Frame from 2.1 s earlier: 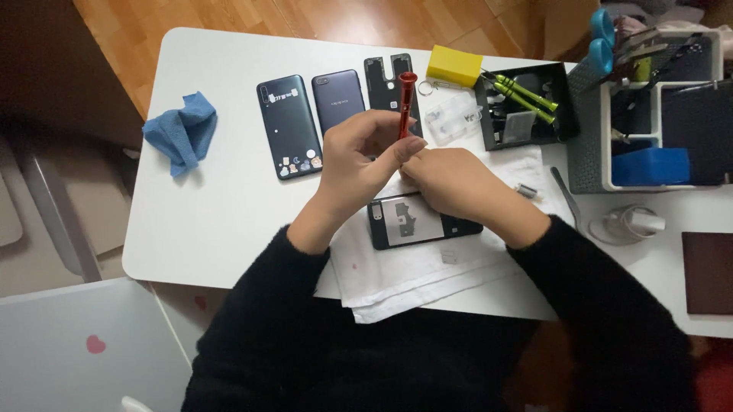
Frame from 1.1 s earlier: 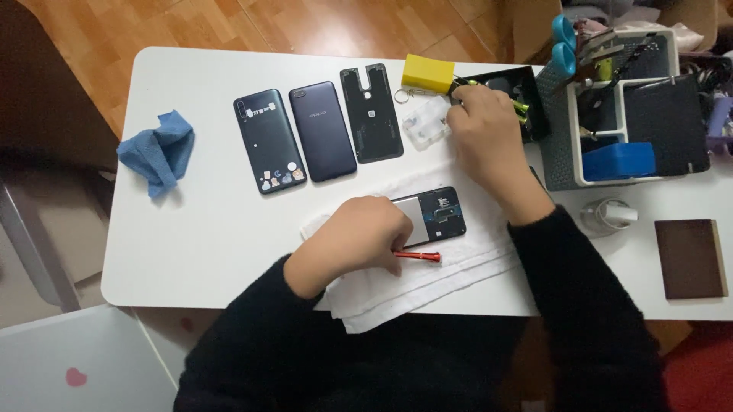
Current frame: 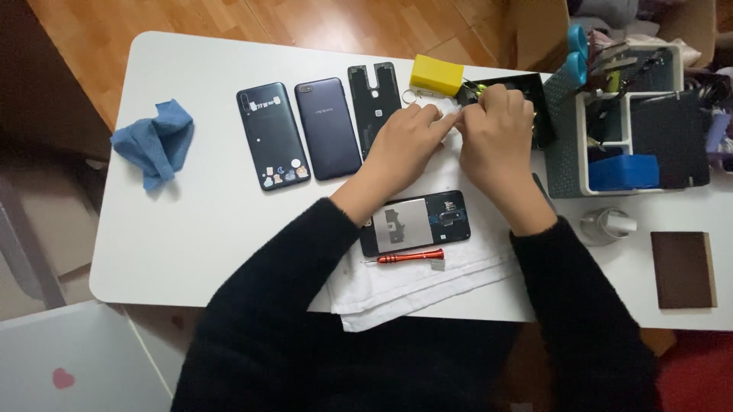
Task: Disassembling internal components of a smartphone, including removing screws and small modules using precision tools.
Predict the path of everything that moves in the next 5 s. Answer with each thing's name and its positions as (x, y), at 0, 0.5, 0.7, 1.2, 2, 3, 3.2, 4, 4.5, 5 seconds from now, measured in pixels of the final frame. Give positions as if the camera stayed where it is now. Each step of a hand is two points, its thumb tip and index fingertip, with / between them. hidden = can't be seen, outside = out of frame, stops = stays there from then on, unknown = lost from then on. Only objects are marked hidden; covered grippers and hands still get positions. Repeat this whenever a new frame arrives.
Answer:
small silver cylindrical tool: (514, 198) (514, 198) (514, 198) (514, 198) (472, 221) (468, 235) (476, 232) (472, 231) stops
small gray metal plate: (438, 263) (438, 263) (440, 267) (463, 251) hidden hidden hidden hidden hidden hidden
left hand: (438, 140)/(452, 118) (432, 147)/(449, 123) (431, 152)/(448, 127) (433, 209)/(430, 198) (432, 228)/(431, 198) stops
right hand: (463, 113)/(472, 126) (469, 173)/(468, 178) (437, 272)/(431, 252) (468, 257)/(467, 254) (480, 231)/(474, 218) (473, 240)/(473, 231) (481, 236)/(480, 230) (476, 238)/(477, 229) stops

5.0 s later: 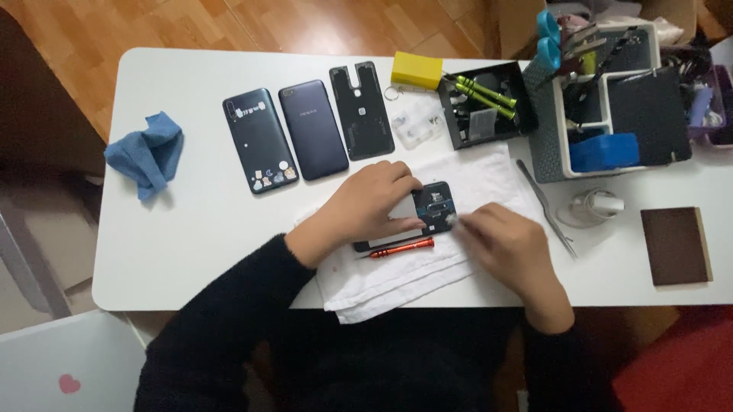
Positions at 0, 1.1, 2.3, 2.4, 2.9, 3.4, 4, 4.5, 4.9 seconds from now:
metal tweezers: (545, 206) (545, 206) (545, 206) (540, 206) (611, 207) (527, 223) (529, 231) (521, 234) (507, 219)
small silver cylindrical tool: (452, 219) (410, 200) (470, 177) stops
left hand: (421, 222)/(418, 187) (418, 229)/(408, 175) (422, 250)/(399, 199) (424, 248)/(403, 190) (424, 251)/(408, 190) stops
right hand: (459, 226)/(459, 219) (424, 203)/(426, 201) (540, 218)/(555, 209) (543, 224)/(552, 226) (588, 228)/(592, 210) (512, 222)/(525, 216) (493, 222)/(496, 220) (488, 219)/(488, 223) (479, 214)/(480, 216)

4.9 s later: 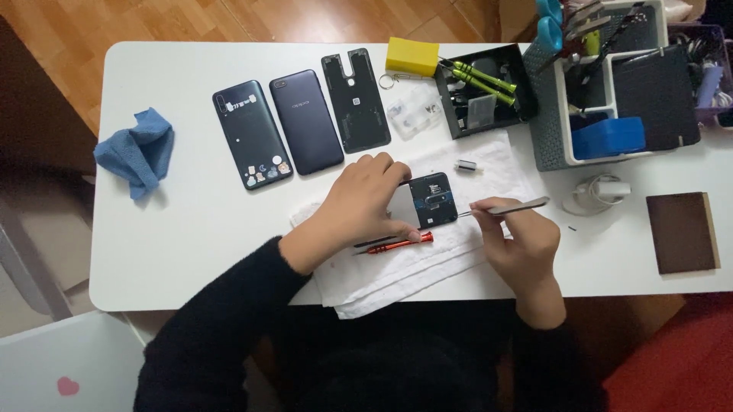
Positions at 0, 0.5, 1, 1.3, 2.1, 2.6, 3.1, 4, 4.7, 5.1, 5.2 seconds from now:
metal tweezers: (504, 209) (489, 190) (500, 192) (496, 197) (484, 210) (479, 211) (478, 212) (477, 214) (481, 194) stops
left hand: (419, 238)/(406, 176) (503, 200)/(504, 182) (503, 199)/(516, 199) (469, 204)/(518, 210) (475, 214)/(487, 215) (475, 220)/(477, 216) (472, 218)/(476, 217) (476, 222)/(474, 221) (465, 211)/(487, 208) (480, 207)/(488, 200) (476, 208)/(491, 204)
right hand: (476, 204)/(477, 206) (476, 195)/(480, 216) (512, 207)/(523, 174) (504, 197)/(505, 189) (496, 208)/(494, 203) (505, 205)/(492, 203) (506, 206)/(493, 201) (493, 211)/(490, 207) (481, 191)/(484, 187) (485, 179)/(501, 187) (483, 185)/(493, 185)

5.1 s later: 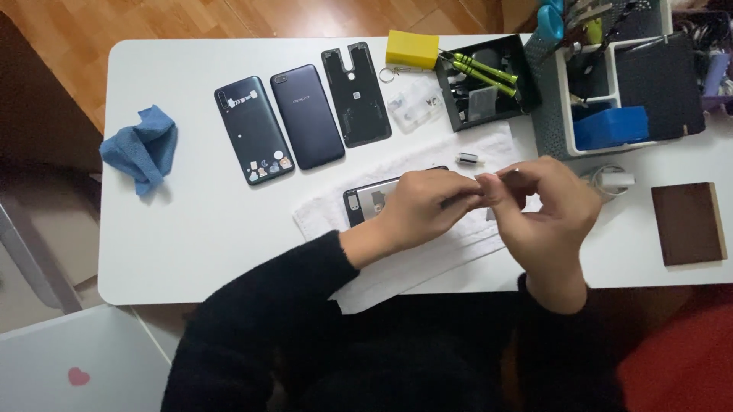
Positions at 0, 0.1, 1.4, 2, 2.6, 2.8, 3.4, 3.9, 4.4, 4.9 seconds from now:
metal tweezers: (476, 189) (479, 189) (474, 196) (483, 194) (484, 195) (480, 198) (487, 190) (489, 181) (446, 146) (440, 150)
left hand: (480, 199)/(488, 191) (475, 200)/(491, 195) (478, 208)/(485, 205) (478, 206)/(488, 199) (469, 207)/(488, 203) (474, 206)/(480, 201) (470, 206)/(476, 204) (464, 205)/(469, 210) (428, 180)/(434, 174) (424, 176)/(430, 167)
right hand: (483, 169)/(500, 177) (481, 175)/(491, 175) (475, 183)/(481, 174) (481, 182)/(492, 187) (480, 193)/(485, 186) (474, 188)/(483, 188) (473, 185)/(481, 186) (470, 180)/(475, 182) (430, 150)/(429, 155) (426, 151)/(423, 153)

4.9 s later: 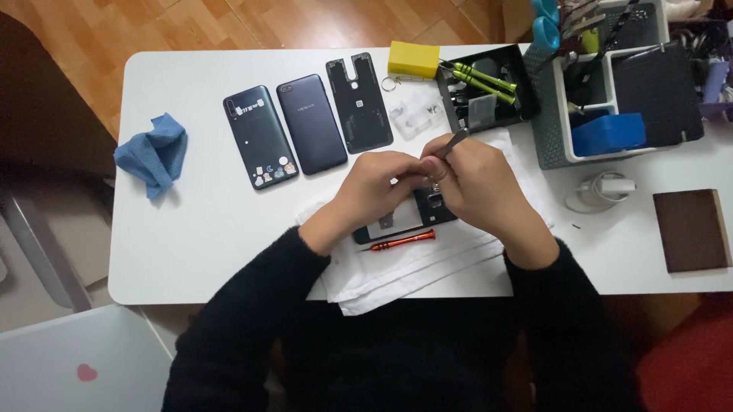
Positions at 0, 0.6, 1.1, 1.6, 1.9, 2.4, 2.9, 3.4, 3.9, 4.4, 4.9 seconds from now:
metal tweezers: (440, 154) (435, 161) (434, 169) (432, 166) (438, 158) (430, 172) (425, 164) (424, 175) (443, 173) (461, 187) (454, 178)
left hand: (425, 180)/(431, 171) (423, 181)/(430, 180) (414, 180)/(433, 180) (422, 179)/(429, 181) (426, 179)/(436, 171) (413, 180)/(428, 179) (414, 172)/(425, 172) (414, 215)/(407, 180) (418, 234)/(402, 181) stops
right hand: (426, 156)/(424, 157) (418, 164)/(421, 166) (424, 174)/(414, 168) (437, 154)/(426, 140) (432, 153)/(440, 155) (425, 176)/(412, 172) (412, 170)/(422, 165) (423, 168)/(425, 166) (421, 169)/(421, 171) (430, 183)/(423, 181) (421, 181)/(415, 180)

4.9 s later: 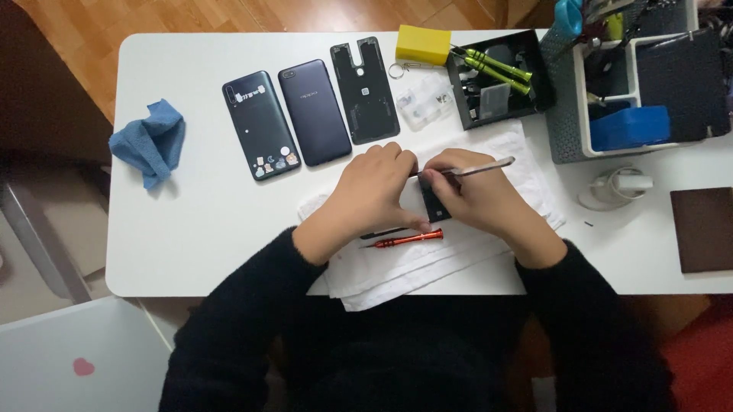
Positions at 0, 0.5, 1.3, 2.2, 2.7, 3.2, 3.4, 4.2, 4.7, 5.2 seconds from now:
red precision screwdriver: (407, 239) (407, 239) (407, 239) (407, 239) (407, 239) (407, 239) (407, 239) (407, 239) (407, 239) (431, 241)
metal tweezers: (464, 172) (470, 157) (484, 163) (439, 170) (501, 150) (507, 160) stops
small silver cylindrical tool: hidden hidden (478, 155) (424, 171) (422, 168) (450, 175) (518, 134) hidden hidden hidden
left hand: (425, 228)/(408, 171) (423, 226)/(409, 172) (424, 230)/(415, 170) (451, 180)/(456, 176) (448, 180)/(442, 176) (444, 204)/(448, 161) (440, 226)/(440, 162) (432, 235)/(436, 168) (439, 231)/(440, 166) (435, 240)/(437, 168)
right hand: (428, 174)/(422, 173) (431, 166)/(420, 161) (501, 183)/(492, 176) (470, 181)/(456, 186) (512, 165)/(511, 156) (449, 181)/(451, 172) (517, 142)/(528, 132) (537, 203)/(539, 191) (576, 230)/(573, 211) (450, 246)/(449, 237)

